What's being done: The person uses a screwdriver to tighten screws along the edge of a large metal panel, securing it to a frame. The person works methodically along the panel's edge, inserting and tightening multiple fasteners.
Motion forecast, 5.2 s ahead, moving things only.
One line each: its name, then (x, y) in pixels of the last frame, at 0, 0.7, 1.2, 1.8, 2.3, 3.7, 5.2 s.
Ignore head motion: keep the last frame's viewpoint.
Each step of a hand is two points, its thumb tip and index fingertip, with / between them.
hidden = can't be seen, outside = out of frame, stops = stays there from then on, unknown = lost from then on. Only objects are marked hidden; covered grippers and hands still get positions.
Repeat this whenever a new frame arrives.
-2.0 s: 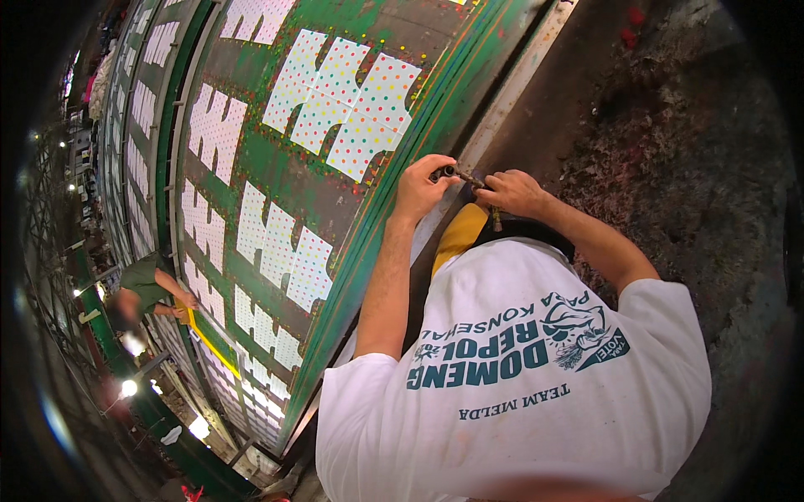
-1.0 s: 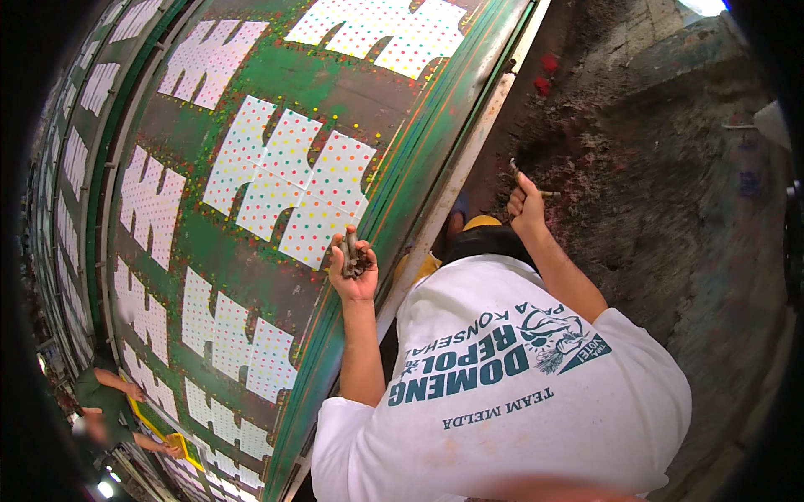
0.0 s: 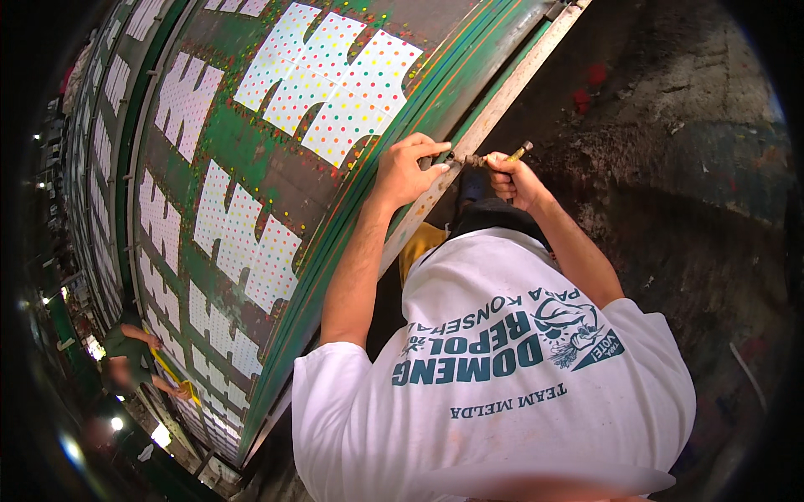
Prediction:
T-handle socket wrench: (495, 163) (488, 177) (499, 182) (517, 182) (516, 178) (596, 34) (596, 45)
bunch of small metal clamps: (438, 158) (437, 160) (437, 152) (281, 151) (236, 132) (229, 138) (229, 138)
left hand: (443, 171)/(446, 147) (450, 170)/(453, 152) (458, 167)/(457, 145) (263, 131)/(268, 134) (243, 114)/(232, 121) (380, 56)/(372, 55) (567, 12)/(572, 3)
right hand: (490, 157)/(498, 165) (480, 169)/(488, 184) (495, 183)/(483, 168) (507, 176)/(510, 164) (504, 172)/(508, 162) (597, 29)/(599, 36) (586, 47)/(586, 27)

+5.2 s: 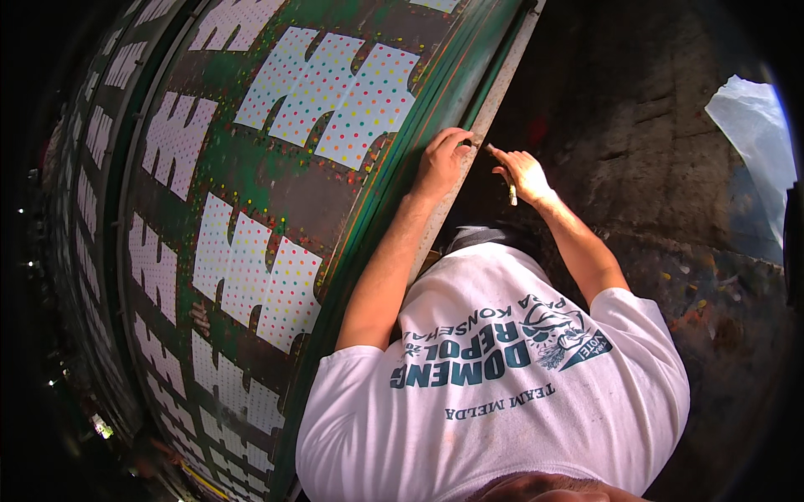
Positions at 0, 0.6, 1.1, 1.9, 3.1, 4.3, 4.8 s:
T-handle socket wrench: (505, 168) (516, 163) (563, 49) (547, 44) (557, 41) outside outside
bunch of small metal clamps: (467, 142) (430, 108) (468, 68) (520, 16) outside outside outside
left hand: (463, 153)/(467, 139) (416, 105)/(426, 99) (455, 61)/(460, 63) (527, 17)/(523, 13) outside outside outside
right hand: (495, 172)/(492, 150) (504, 158)/(505, 144) (560, 39)/(562, 49) (542, 39)/(563, 47) (554, 46)/(554, 36) outside outside

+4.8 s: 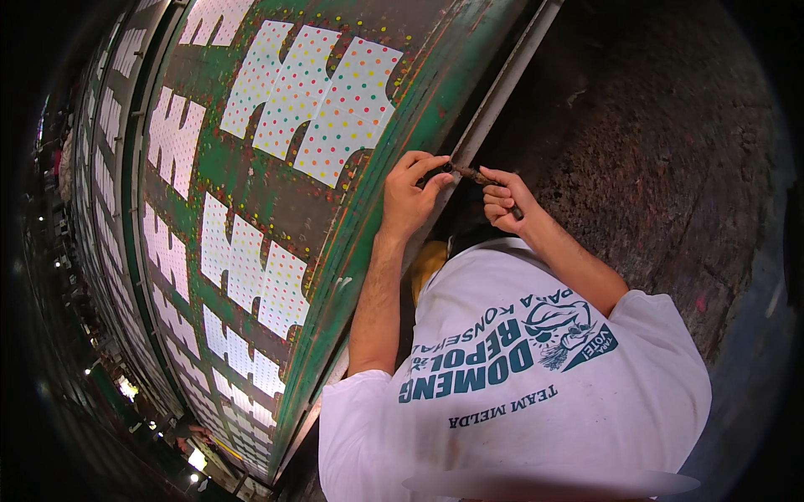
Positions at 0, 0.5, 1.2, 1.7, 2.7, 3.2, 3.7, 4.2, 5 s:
T-handle socket wrench: (487, 179) (492, 184) (520, 178) (554, 106) (572, 25) (576, 24) (585, 22) (592, 30) (588, 24)
bunch of small metal clamps: (433, 172) (438, 171) (363, 184) (401, 144) outside stops
left hand: (454, 175)/(448, 154) (458, 175)/(453, 155) (357, 145)/(377, 140) (399, 127)/(394, 124) (553, 1)/outside (556, 1)/outside (563, 1)/outside stops
right hand: (485, 167)/(505, 186) (479, 187)/(479, 177) (507, 174)/(512, 163) (544, 99)/(545, 100) (569, 18)/(571, 24) (567, 29)/(569, 16) (577, 26)/(576, 8) (581, 29)/(578, 21) (588, 19)/(595, 30)

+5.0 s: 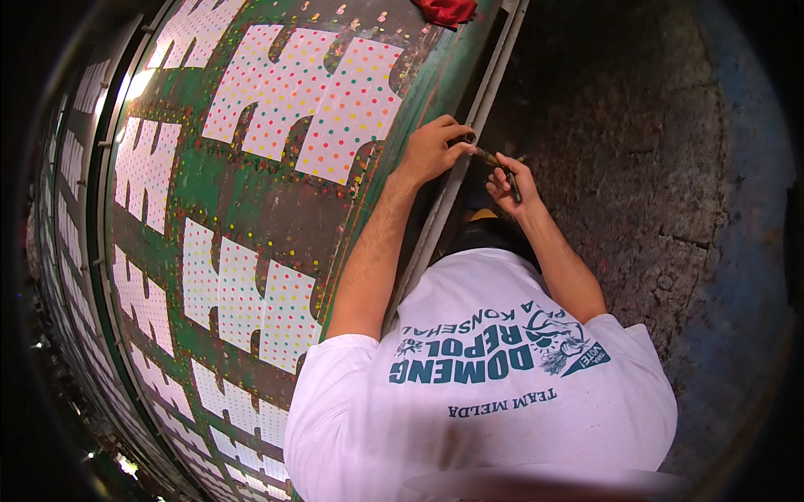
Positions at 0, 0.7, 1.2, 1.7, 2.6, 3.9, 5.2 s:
T-handle socket wrench: (499, 162) (498, 159) (530, 140) (524, 140) (507, 148) (473, 60) (455, 47)
bunch of small metal clamps: (461, 139) (453, 142) (458, 90) (288, 198) (187, 173) (198, 177) (198, 177)
left hand: (473, 151)/(470, 133) (469, 144)/(468, 128) (462, 107)/(454, 89) (263, 193)/(269, 191) (185, 152)/(186, 160) (313, 125)/(290, 120) (430, 51)/(415, 44)
right hand: (500, 153)/(505, 171) (495, 160)/(487, 151) (531, 130)/(524, 127) (527, 116)/(525, 124) (508, 135)/(501, 135) (476, 72)/(460, 63) (479, 57)/(453, 46)

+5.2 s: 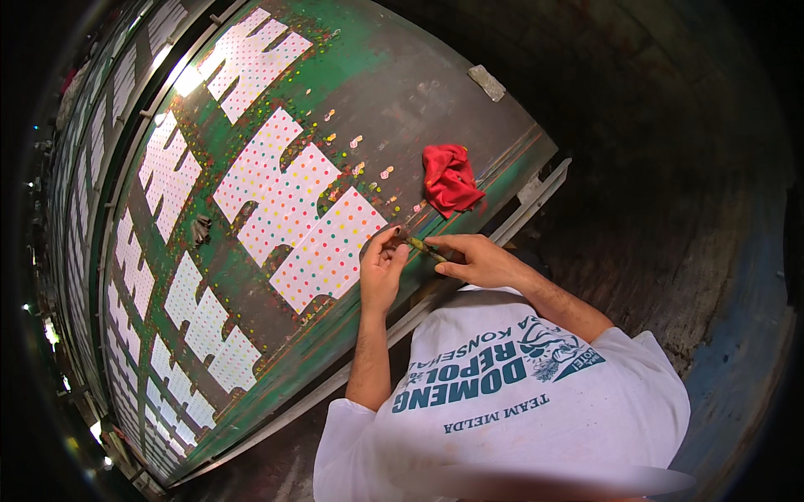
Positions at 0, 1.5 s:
T-handle socket wrench: (430, 248) (528, 154)
left hand: (403, 245)/(398, 227) (508, 166)/(501, 164)
right hand: (441, 273)/(432, 242) (541, 154)/(528, 141)

